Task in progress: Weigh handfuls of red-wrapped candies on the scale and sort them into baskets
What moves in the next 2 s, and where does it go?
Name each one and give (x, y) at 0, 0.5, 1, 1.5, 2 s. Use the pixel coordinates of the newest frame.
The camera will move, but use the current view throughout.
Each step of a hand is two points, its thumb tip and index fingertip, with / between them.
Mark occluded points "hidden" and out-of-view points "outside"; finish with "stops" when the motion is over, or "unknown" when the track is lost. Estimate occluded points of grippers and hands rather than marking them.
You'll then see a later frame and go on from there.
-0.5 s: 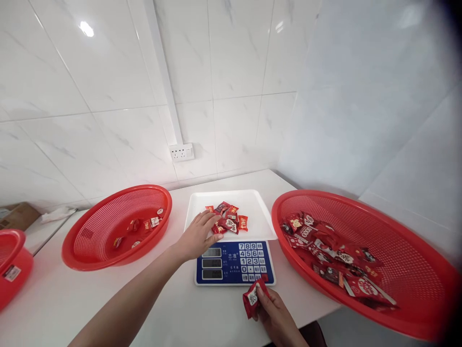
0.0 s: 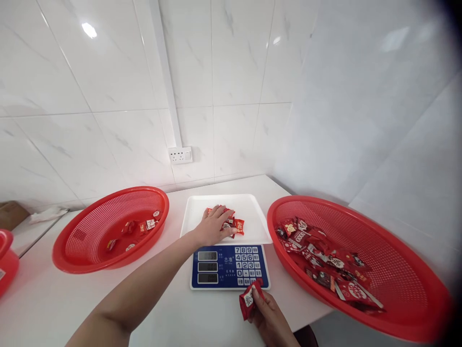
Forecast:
red candy packet with white label: (250, 300) (250, 301) (250, 300) (250, 299) (224, 311)
left hand: (236, 230)/(233, 212) (233, 219)/(234, 205) (236, 222)/(236, 213) (217, 208)/(216, 197) (207, 315)/(207, 314)
right hand: (253, 288)/(249, 306) (253, 288)/(250, 308) (253, 288)/(249, 305) (253, 289)/(249, 306) (226, 301)/(222, 321)

